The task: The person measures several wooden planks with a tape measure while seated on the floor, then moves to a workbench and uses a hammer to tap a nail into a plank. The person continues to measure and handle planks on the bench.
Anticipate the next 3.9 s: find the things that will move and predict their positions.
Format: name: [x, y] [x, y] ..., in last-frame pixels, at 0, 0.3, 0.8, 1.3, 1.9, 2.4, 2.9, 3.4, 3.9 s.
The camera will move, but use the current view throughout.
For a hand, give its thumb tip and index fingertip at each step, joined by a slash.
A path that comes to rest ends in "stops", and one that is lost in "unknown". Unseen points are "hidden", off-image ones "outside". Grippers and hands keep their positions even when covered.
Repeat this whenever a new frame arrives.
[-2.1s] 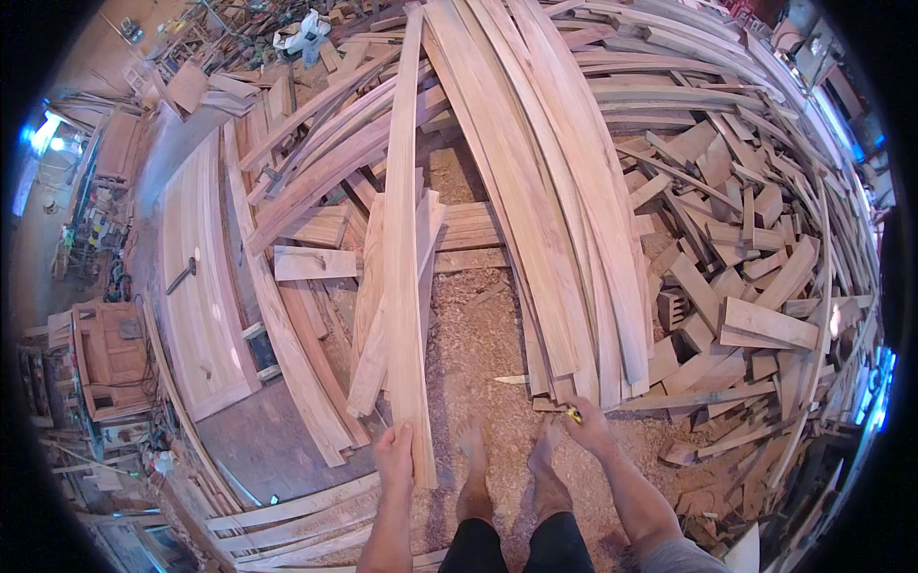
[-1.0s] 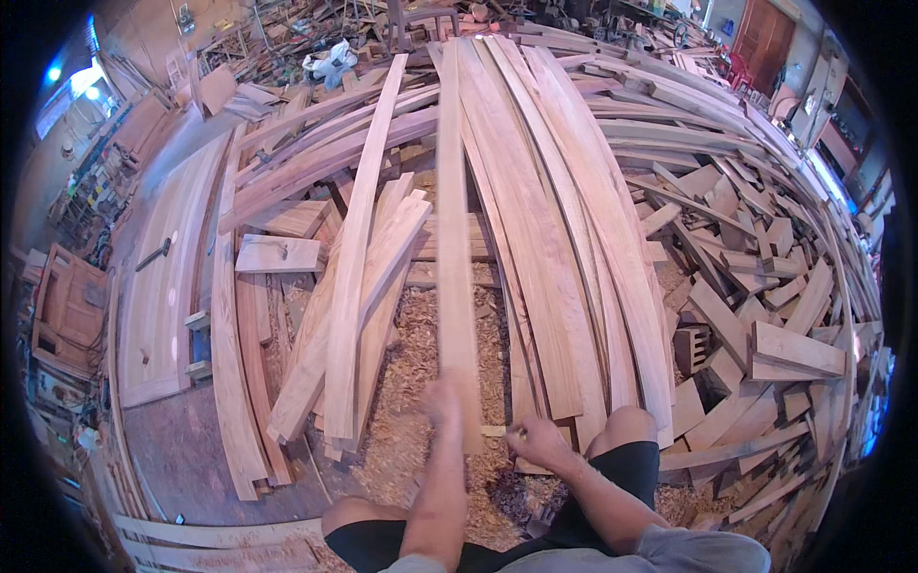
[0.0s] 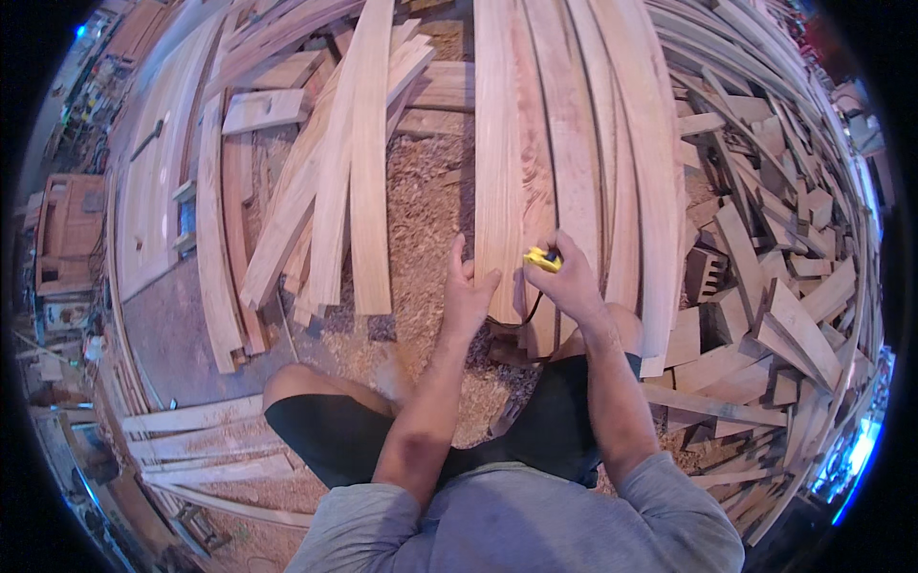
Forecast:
yellow tape measure: [542, 259] [477, 241] [565, 257] [557, 257] [564, 249] [566, 251] [548, 259] [530, 266] [475, 294]
straight-grained wooden plank: [498, 143] [490, 143] [487, 157] [484, 161] [466, 99] [377, 73] [394, 81] stops
left hand: [496, 272]/[463, 241] [484, 279]/[446, 236] [483, 277]/[460, 239] [481, 276]/[456, 238] [444, 252]/[445, 257] [333, 248]/[307, 244] [470, 283]/[463, 268] [508, 257]/[520, 242] [474, 249]/[488, 258]
right hand: [527, 271]/[540, 257] [481, 255]/[480, 237] [565, 261]/[562, 255] [561, 262]/[559, 260] [554, 249]/[562, 253] [551, 246]/[558, 244] [542, 259]/[548, 251] [533, 281]/[535, 273] [636, 304]/[664, 299]

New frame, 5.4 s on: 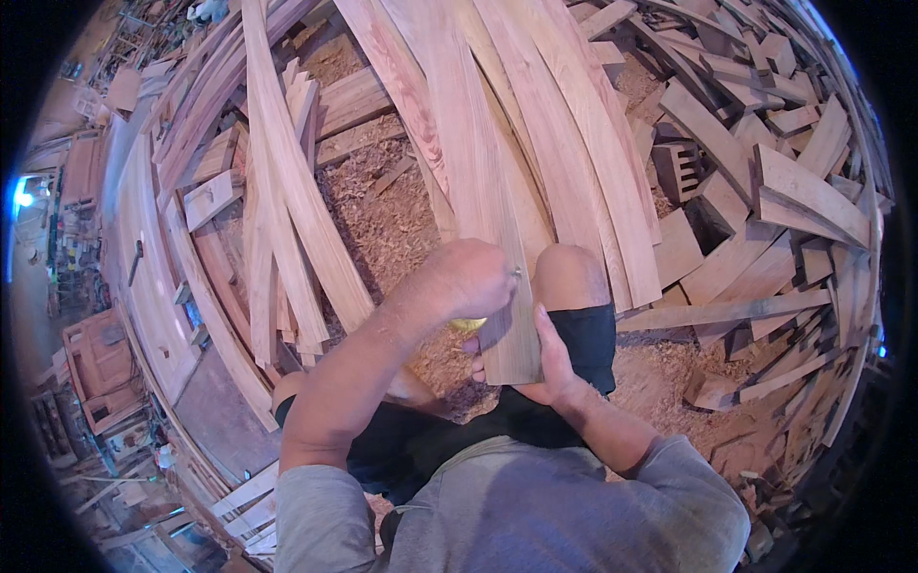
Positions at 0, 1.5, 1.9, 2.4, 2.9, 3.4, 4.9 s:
yellow tape measure: [468, 321] [366, 315] [349, 300] [345, 291] [342, 293] [346, 291] [381, 279]
wide pinkish wooden plank: [473, 150] [456, 79] [455, 78] [520, 74] [594, 63] [434, 80] [405, 63]
left hand: [512, 284]/[485, 288] [408, 281]/[403, 304] [349, 248]/[362, 270] [333, 240]/[352, 260] [329, 240]/[350, 261] [328, 241]/[349, 257] [378, 226]/[392, 248]
right hand: [542, 301]/[481, 318] [551, 299]/[483, 317] [562, 298]/[480, 322] [691, 64]/[391, 69] [766, 29]/outside [503, 239]/[449, 260] [614, 254]/[641, 251]

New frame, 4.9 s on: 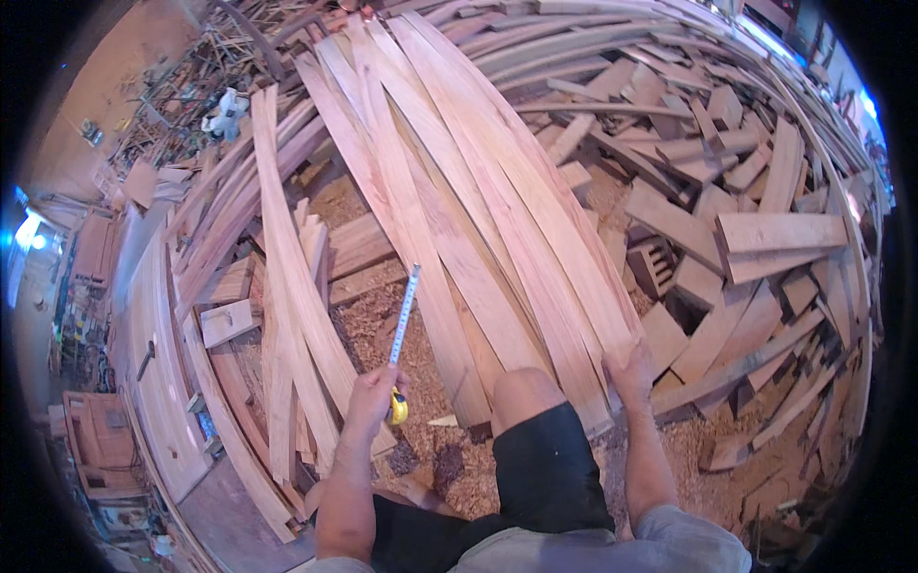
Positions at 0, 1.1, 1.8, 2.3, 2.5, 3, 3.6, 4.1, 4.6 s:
yellow tape measure: [397, 408] [388, 417] [389, 417] [381, 419] [385, 419] [384, 413] [398, 446] [411, 425] [414, 424]
pale plank with swirling grain: [552, 215] [512, 206] [517, 203] [528, 239] [528, 239] [506, 203] [510, 281] [503, 295] [503, 300]
left hand: [392, 364]/[405, 382] [381, 374]/[396, 389] [382, 375]/[397, 391] [374, 377]/[388, 394] [378, 376]/[391, 392] [376, 372]/[391, 387] [428, 408]/[423, 430] [452, 395]/[438, 413] [451, 394]/[438, 410]
right hand: [604, 360]/[629, 351] [575, 379]/[587, 368] [567, 380]/[591, 359] [596, 370]/[624, 354] [597, 373]/[625, 351] [589, 391]/[588, 386] [528, 411]/[554, 376] [518, 412]/[548, 383] [518, 413]/[543, 389]

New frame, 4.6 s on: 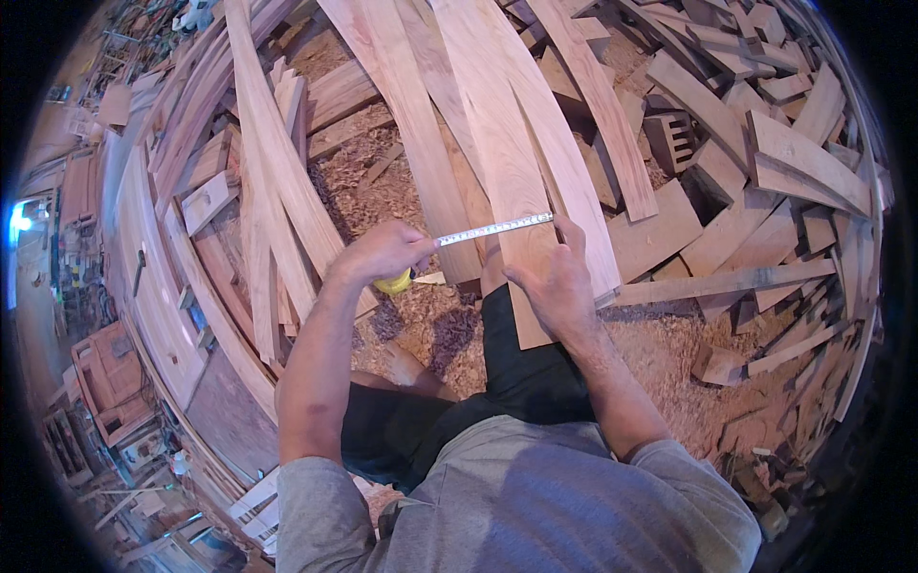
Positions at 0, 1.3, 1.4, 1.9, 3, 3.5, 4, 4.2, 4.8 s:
yellow tape measure: [393, 281] [413, 282] [430, 283] hidden hidden hidden hidden hidden hidden
pale plank with swirling grain: [501, 136] [475, 67] [475, 68] [424, 70] [268, 147] stops
smooth pale wooden plank: [562, 150] [562, 150] [562, 150] [562, 150] [562, 150] [497, 31] [538, 33] [541, 46] [541, 46]
left hand: [436, 245]/[421, 265] [442, 244]/[437, 262] [446, 243]/[448, 257] [470, 311]/[470, 312] [334, 328]/[327, 347] [321, 320]/[305, 323] [346, 297]/[332, 293] [347, 297]/[331, 294] [353, 294]/[338, 287]
right hand: [512, 272]/[543, 246] [518, 279]/[550, 237] [517, 280]/[549, 238] [458, 217]/[476, 218] [431, 172]/[446, 163] [569, 253]/[594, 232] [638, 225]/[641, 219] [653, 204]/[664, 196] [562, 247]/[585, 224]

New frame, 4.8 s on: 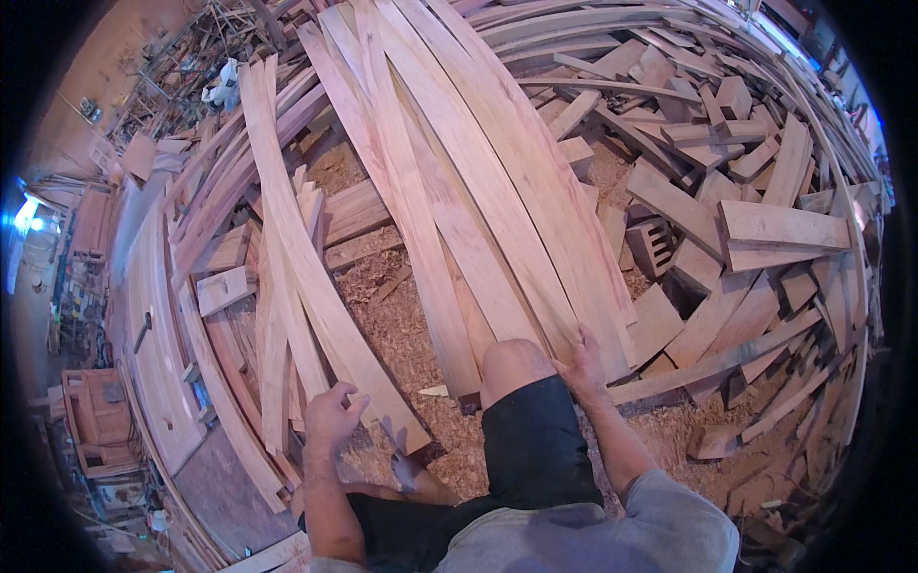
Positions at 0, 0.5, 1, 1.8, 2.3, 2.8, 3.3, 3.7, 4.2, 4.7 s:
reddish wooden plank: [552, 165] [552, 165] [557, 166] [561, 141] stops
smooth pale wooden plank: [538, 201] [550, 226] [536, 200] [548, 199] [572, 177] [572, 177] [572, 177] [572, 177] hidden hidden
light tan wooden plank: [492, 201] [492, 201] [492, 201] [492, 201] [492, 201] [472, 185] [531, 165] [504, 189] [558, 161] [544, 165]
left hand: [366, 400]/[351, 393] [362, 398]/[352, 390] [370, 398]/[357, 390] [380, 399]/[367, 390] [382, 399]/[369, 389] [385, 398]/[371, 390] [385, 400]/[373, 392] [450, 380]/[446, 377] [429, 369]/[423, 366] [417, 380]/[410, 376]
right hand: [554, 359]/[574, 337] [588, 334]/[602, 321] [625, 297]/[635, 294] [625, 285]/[634, 291] [600, 310]/[613, 310] [560, 342]/[578, 323] [639, 326]/[656, 307] [616, 444]/[641, 433] [596, 308]/[621, 287] [636, 344]/[657, 336]

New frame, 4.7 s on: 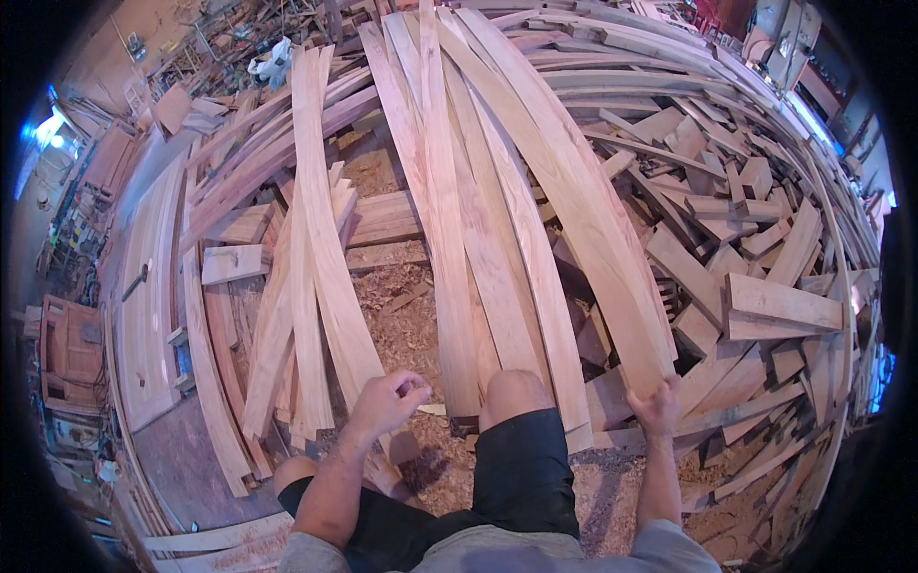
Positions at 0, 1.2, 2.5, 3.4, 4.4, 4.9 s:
light tan wooden plank: [588, 215] [578, 206] [602, 293] stops
narrow orange-brown wooden plank: hidden hidden [523, 227] [554, 237] [569, 296] [569, 296]
plank with grayish end: hidden hidden hidden hidden [518, 321] [510, 295]
left hand: [426, 393]/[418, 388] [422, 399]/[412, 391] [430, 408]/[419, 396] [415, 417]/[405, 404] [520, 404]/[514, 393] [476, 386]/[477, 364]
right hand: [631, 394]/[652, 389] [621, 359]/[635, 347] [643, 330]/[650, 324] [584, 367]/[585, 370] [526, 396]/[533, 395] [655, 329]/[669, 327]

